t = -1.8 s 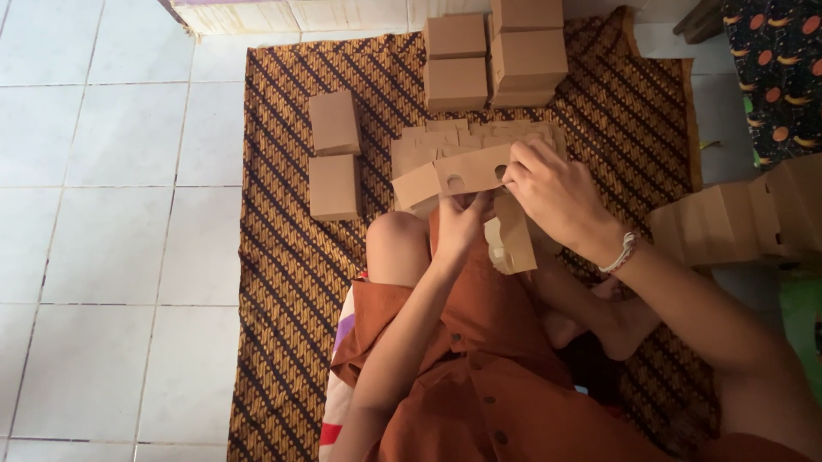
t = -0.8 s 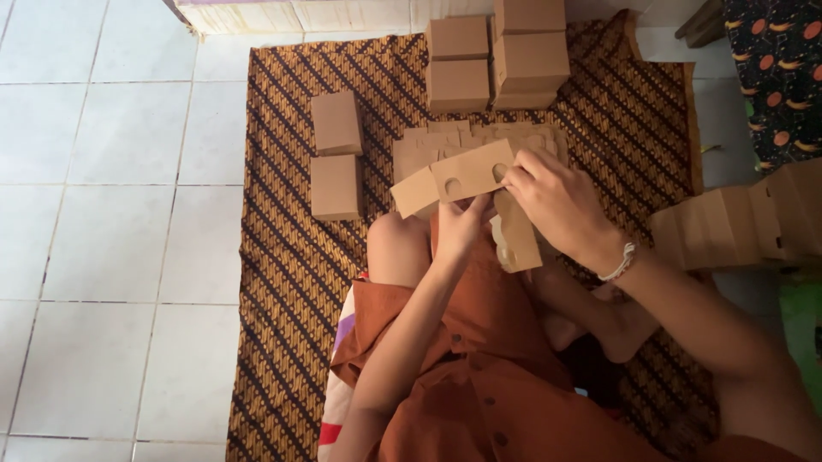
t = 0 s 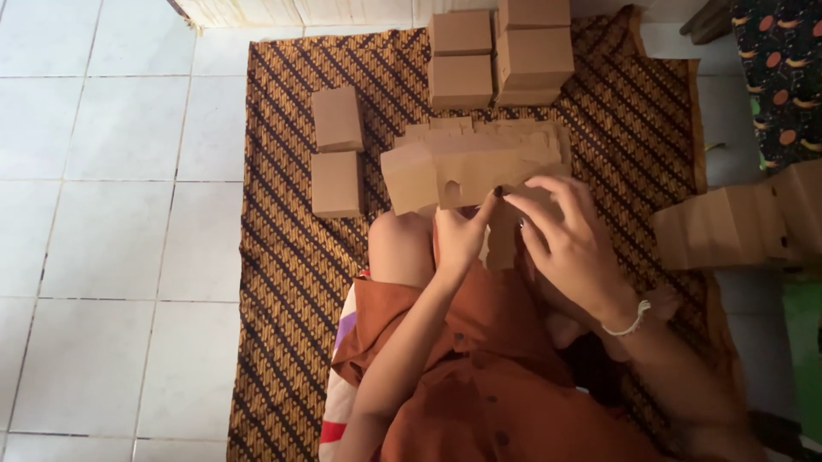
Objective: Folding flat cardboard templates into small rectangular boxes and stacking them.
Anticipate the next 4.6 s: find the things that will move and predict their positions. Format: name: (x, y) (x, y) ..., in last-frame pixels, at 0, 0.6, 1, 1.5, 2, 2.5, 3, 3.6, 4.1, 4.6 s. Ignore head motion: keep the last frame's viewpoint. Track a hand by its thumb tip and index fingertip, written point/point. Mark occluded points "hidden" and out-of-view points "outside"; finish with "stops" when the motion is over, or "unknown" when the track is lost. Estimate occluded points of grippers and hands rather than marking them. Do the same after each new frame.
brown cardboard box with hinged lid: (478, 186) (495, 207) (522, 227) (524, 227) (519, 235) (511, 218) (507, 219) (505, 218) stops
left hand: (495, 200)/(477, 183) (518, 243)/(525, 229) (503, 231)/(518, 205) (496, 195)/(488, 192) (507, 212)/(510, 200) (519, 217)/(514, 203) (511, 215)/(511, 200) (511, 216)/(511, 200) (507, 211)/(507, 196) (510, 213)/(510, 192)
right hand: (521, 222)/(500, 197) (509, 232)/(522, 176) (531, 225)/(554, 204) (542, 217)/(544, 213) (554, 206)/(559, 221) (538, 213)/(551, 223) (535, 206)/(548, 216) (531, 206)/(544, 216) (525, 207)/(533, 206) (532, 205)/(535, 207)

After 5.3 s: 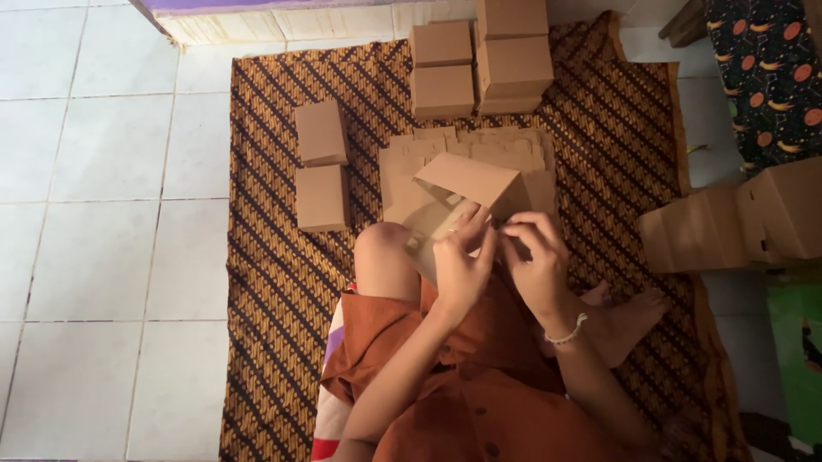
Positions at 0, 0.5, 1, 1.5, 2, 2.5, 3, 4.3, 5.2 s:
brown cardboard box with hinged lid: (467, 212) (474, 204) (486, 230) (471, 249) (465, 234) (467, 216) (471, 226) (470, 217) (469, 218)
left hand: (496, 230)/(490, 207) (507, 239)/(515, 226) (537, 279)/(539, 262) (466, 212)/(471, 221) (462, 206)/(464, 210) (486, 215)/(488, 215) (507, 231)/(490, 218) (491, 225)/(489, 213) (486, 219)/(483, 209)
right hand: (500, 232)/(501, 231) (529, 198)/(535, 168) (531, 180)/(511, 154) (528, 222)/(495, 223) (535, 227)/(509, 250) (499, 231)/(509, 213) (503, 212)/(503, 209) (510, 217)/(508, 215) (503, 224)/(504, 220)

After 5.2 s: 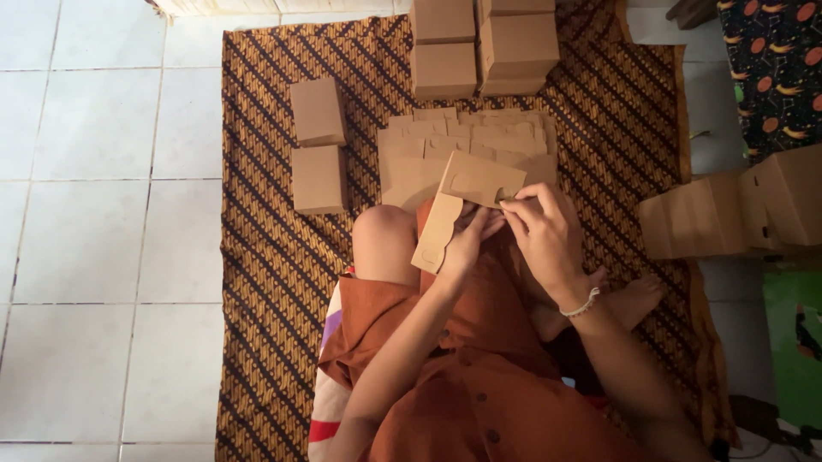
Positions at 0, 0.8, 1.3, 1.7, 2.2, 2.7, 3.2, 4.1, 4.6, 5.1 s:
brown cardboard box with hinged lid: (469, 205) (454, 178) (480, 147) (510, 143) (476, 158) (482, 160) (468, 154) (482, 162) (474, 167) (436, 187)
left hand: (486, 206)/(482, 196) (487, 206)/(481, 211) (493, 218)/(504, 205) (416, 215)/(380, 195) (439, 207)/(429, 193) (443, 209)/(430, 197) (440, 205)/(428, 186) (412, 229)/(422, 212) (413, 221)/(427, 207) (412, 212)/(421, 199)
right hand: (504, 211)/(505, 207) (512, 230)/(502, 197) (509, 197)/(515, 165) (594, 164)/(641, 129) (543, 196)/(577, 148) (547, 197)/(583, 159) (530, 215)/(555, 178) (564, 192)/(601, 149) (547, 228)/(573, 178) (509, 239)/(488, 218)

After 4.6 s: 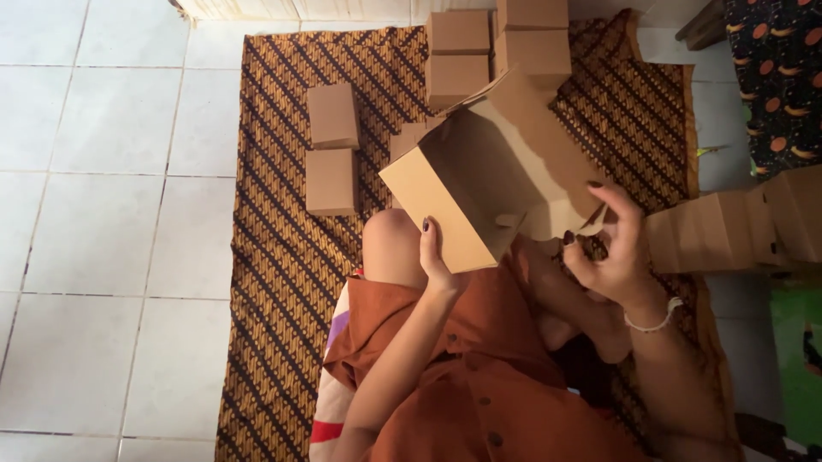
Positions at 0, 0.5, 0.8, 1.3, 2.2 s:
brown cardboard box with hinged lid: (488, 173) (451, 190) (453, 190) (465, 203) (472, 198)
left hand: (425, 224)/(439, 211) (425, 215)/(434, 202) (431, 210)/(438, 196) (456, 233)/(470, 225) (456, 200)/(425, 154)
right hand: (559, 234)/(587, 187) (522, 244)/(504, 222) (514, 245)/(507, 211) (489, 252)/(552, 200) (513, 227)/(511, 199)

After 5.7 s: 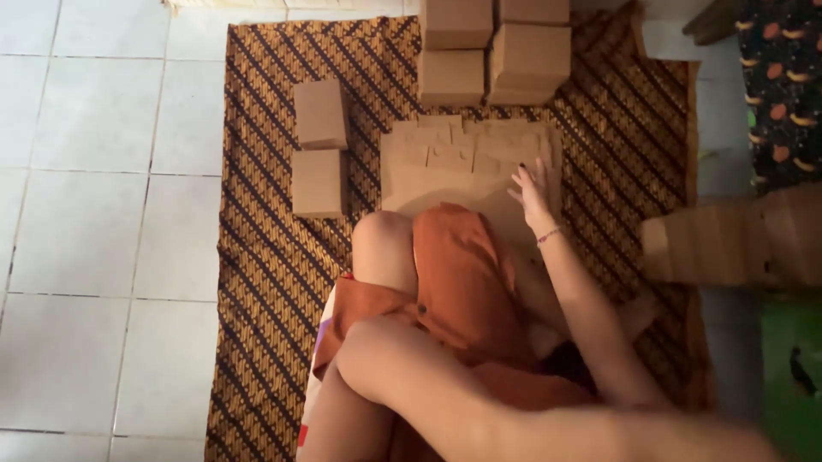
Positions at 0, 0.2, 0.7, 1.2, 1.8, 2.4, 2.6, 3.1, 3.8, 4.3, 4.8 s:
die-cut cardboard box template: (470, 198) (470, 198) (475, 188) (480, 202) (543, 178) (573, 201) (548, 223) (538, 240) (582, 211) (585, 235) (548, 209)
right hand: (521, 162)/(544, 157) (545, 183)/(566, 178) (543, 210)/(551, 205) (544, 213)/(554, 203) (612, 194)/(620, 181) (557, 257)/(564, 226) (508, 267)/(511, 237) (547, 192)/(556, 150) (599, 132)/(596, 132) (587, 167)/(586, 172) (567, 182)/(574, 196)

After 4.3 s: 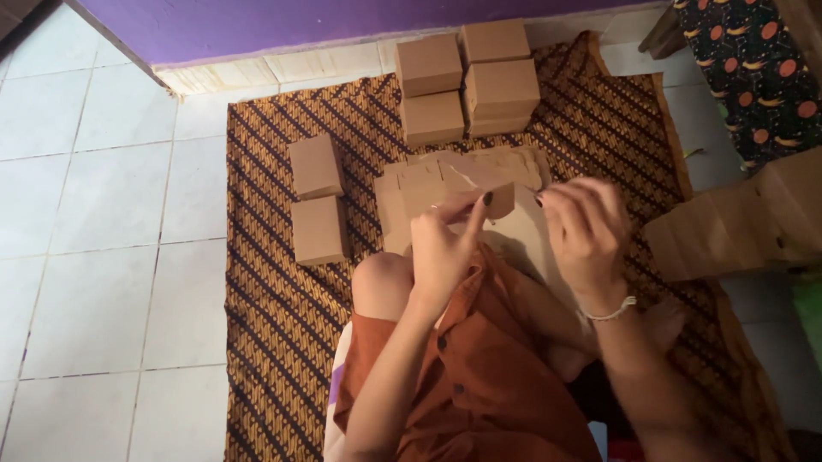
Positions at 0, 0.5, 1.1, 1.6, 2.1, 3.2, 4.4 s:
die-cut cardboard box template: (516, 234) (485, 223) (483, 223) (469, 228) (468, 224) (473, 220) (436, 214)
left hand: (484, 199)/(483, 195) (504, 227)/(504, 216) (499, 235)/(500, 217) (495, 236)/(493, 221) (497, 238)/(495, 220) (506, 238)/(505, 213) (454, 234)/(451, 230)
right hand: (540, 188)/(541, 194) (527, 205)/(537, 217) (516, 217)/(524, 223) (517, 225)/(516, 219) stops

